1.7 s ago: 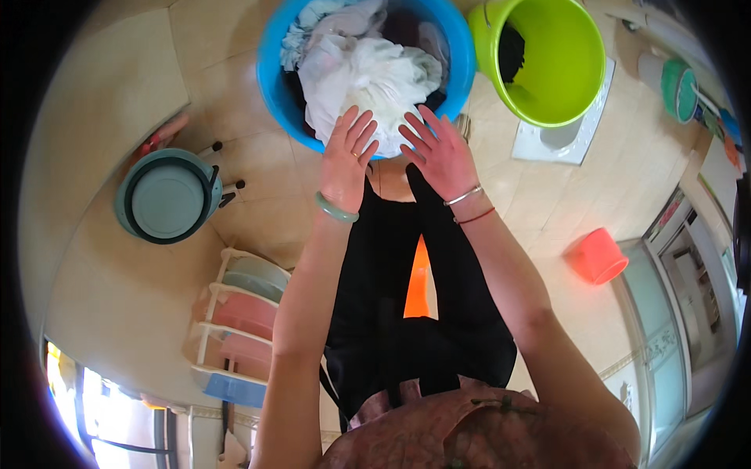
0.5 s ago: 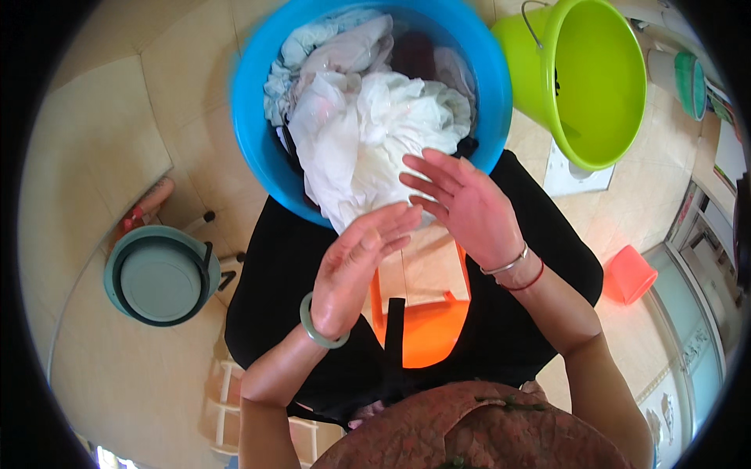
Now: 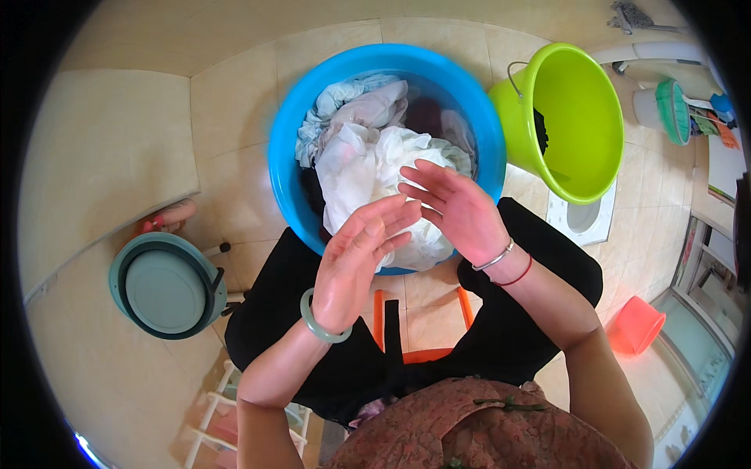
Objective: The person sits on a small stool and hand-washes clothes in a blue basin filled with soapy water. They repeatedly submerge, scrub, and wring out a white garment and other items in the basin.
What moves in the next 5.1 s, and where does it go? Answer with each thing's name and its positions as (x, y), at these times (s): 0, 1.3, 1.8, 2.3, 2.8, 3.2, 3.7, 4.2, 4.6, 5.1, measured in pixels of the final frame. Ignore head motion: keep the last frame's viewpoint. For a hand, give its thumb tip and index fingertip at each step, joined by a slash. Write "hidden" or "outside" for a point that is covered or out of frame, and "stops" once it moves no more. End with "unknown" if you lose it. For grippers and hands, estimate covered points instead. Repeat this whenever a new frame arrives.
left hand: (374, 219)/(402, 196) (342, 293)/(346, 267) (241, 294)/(244, 280) (244, 297)/(245, 293) (310, 404)/(310, 400) (381, 373)/(384, 361) (542, 278)/(539, 268) (545, 271)/(542, 268) (526, 400)/(522, 396) (459, 249)/(460, 225)
right hand: (454, 167)/(416, 163) (362, 252)/(344, 250) (278, 284)/(268, 271) (278, 289)/(276, 283) (331, 380)/(326, 379) (399, 355)/(392, 347) (580, 274)/(576, 261) (592, 281)/(583, 275) (551, 397)/(551, 396) (473, 231)/(470, 192)

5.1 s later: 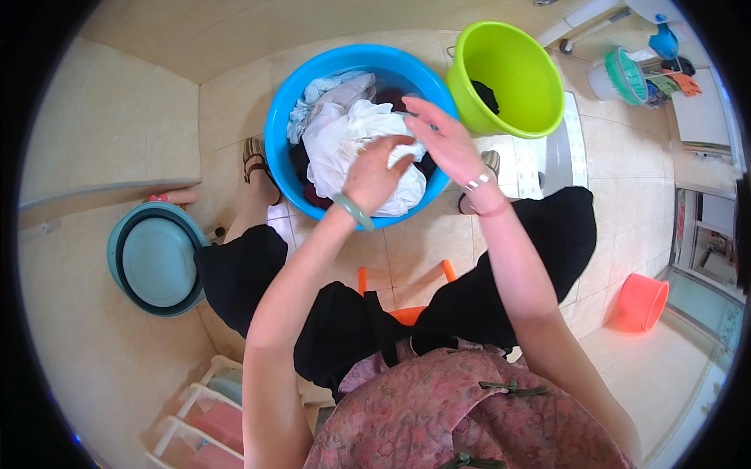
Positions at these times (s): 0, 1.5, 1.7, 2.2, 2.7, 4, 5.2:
white garment: (358, 150) (374, 164) (379, 170) (387, 146) (371, 135) (370, 116) (367, 102)
left hand: (410, 158)/(409, 143) (363, 133)/(366, 118) (365, 126)/(366, 117) (364, 123)/(363, 119) (364, 123)/(360, 104) (345, 109)/(340, 104) (353, 104)/(349, 99)
right hand: (412, 127)/(408, 108) (374, 123)/(380, 108) (378, 124)/(385, 115) (381, 95)/(381, 93) (369, 128)/(373, 112) (361, 123)/(367, 111) (361, 100)/(361, 84)

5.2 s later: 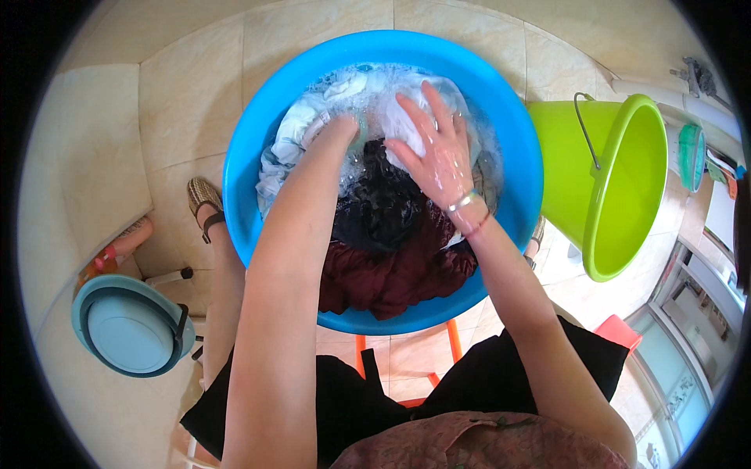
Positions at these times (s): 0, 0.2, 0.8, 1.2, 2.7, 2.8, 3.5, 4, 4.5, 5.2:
white garment: (399, 120) (400, 125) (398, 129) (414, 126) (406, 171) (396, 161) (407, 215) (410, 233) (410, 253) (415, 239)
left hand: (371, 103)/(365, 89) (384, 108)/(373, 90) (401, 130)/(392, 109) (380, 101)/(371, 91) (385, 150)/(376, 146) (372, 145)/(368, 133) (375, 173)/(353, 160) (414, 286)/(412, 287) (392, 314)/(389, 311) (394, 235)/(361, 198)
right hand: (397, 142)/(403, 111) (398, 124)/(410, 97) (414, 129)/(421, 104) (431, 113)/(430, 112) (427, 154)/(435, 143) (421, 153)/(425, 141) (397, 298)/(410, 302) (464, 228)/(457, 223) (479, 200)/(472, 209) (453, 161)/(479, 131)

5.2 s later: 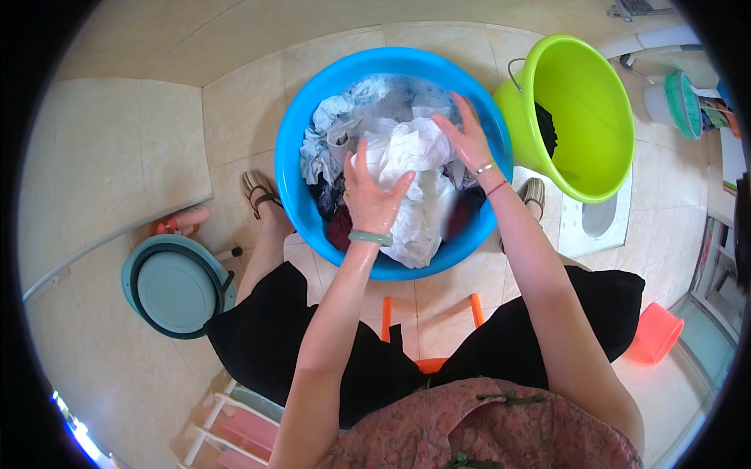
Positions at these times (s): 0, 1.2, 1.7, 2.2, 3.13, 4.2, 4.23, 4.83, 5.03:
white garment: (411, 182) (410, 176) (395, 154) (404, 172) (404, 169) (407, 170) (403, 171) (404, 178) (400, 172)
left hand: (391, 173)/(363, 145) (387, 127)/(384, 115) (366, 130)/(405, 127) (398, 168)/(415, 161) (400, 161)/(415, 158) (399, 154)/(415, 144) (400, 154)/(416, 144) (396, 153)/(410, 146) (394, 160)/(414, 151)
right hand: (431, 125)/(449, 104) (408, 114)/(410, 104) (403, 211)/(385, 208) (416, 164)/(417, 163) (418, 142)/(421, 144) (418, 155)/(431, 146) (414, 164)/(426, 151) (397, 137)/(396, 123) (407, 180)/(396, 175)

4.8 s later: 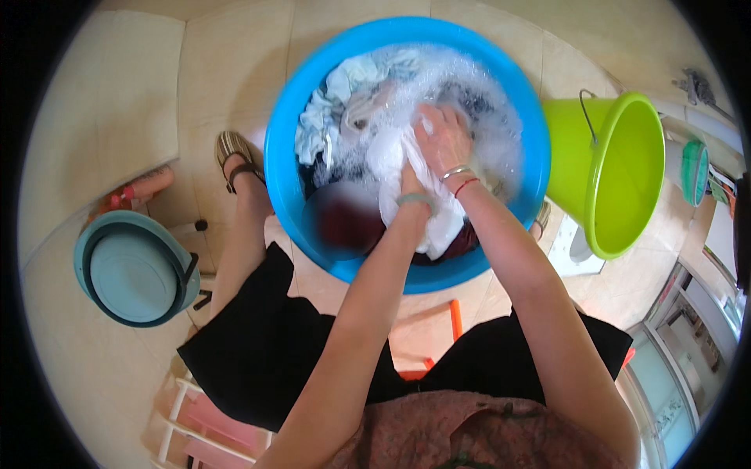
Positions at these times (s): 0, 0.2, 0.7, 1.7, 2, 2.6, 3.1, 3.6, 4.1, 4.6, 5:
white garment: (415, 176) (415, 171) (422, 175) (428, 167) (418, 171) (425, 173) (418, 173) (422, 175) (416, 166) (420, 172) (429, 170)
left hand: (410, 143)/(426, 137) (407, 152)/(431, 145) (416, 146)/(431, 137) (410, 153)/(439, 144) (409, 159)/(425, 152) (411, 157)/(437, 148) (414, 142)/(431, 134) (411, 147)/(429, 141) (405, 152)/(425, 139) (413, 146)/(427, 141) (410, 154)/(430, 141)
right hand: (420, 128)/(422, 111) (426, 188)/(416, 179) (417, 119)/(424, 121) (416, 202)/(423, 202) (411, 158)/(419, 159) (417, 194)/(423, 197) (419, 129)/(424, 132) (412, 134)/(418, 140) (409, 167)/(418, 171) (426, 120)/(422, 121) (415, 184)/(425, 194)

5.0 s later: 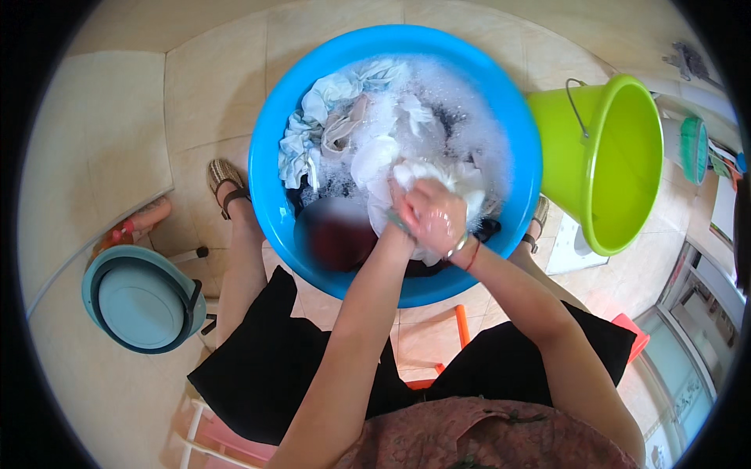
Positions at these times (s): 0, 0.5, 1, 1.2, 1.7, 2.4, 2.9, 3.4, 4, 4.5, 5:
white garment: (420, 182) (412, 183) (418, 184) (415, 185) (417, 184) (430, 198) (448, 218) (414, 178) (398, 179) (409, 184) (414, 201)
left hand: (400, 166)/(420, 151) (400, 156)/(415, 142) (405, 159)/(421, 152) (403, 158)/(420, 147) (405, 168)/(422, 160) (430, 185)/(431, 184) (477, 282)/(472, 275) (376, 201)/(352, 168) (416, 148)/(410, 116) (416, 207)/(415, 184) (393, 155)/(438, 162)
right hand: (406, 199)/(416, 208) (408, 133)/(411, 134) (412, 120)/(415, 125) (416, 126)/(419, 129) (411, 132)/(417, 134) (486, 179)/(459, 193) (473, 152)/(456, 134) (474, 134)/(510, 107) (424, 131)/(428, 121) (465, 139)/(479, 117) (413, 288)/(403, 278)

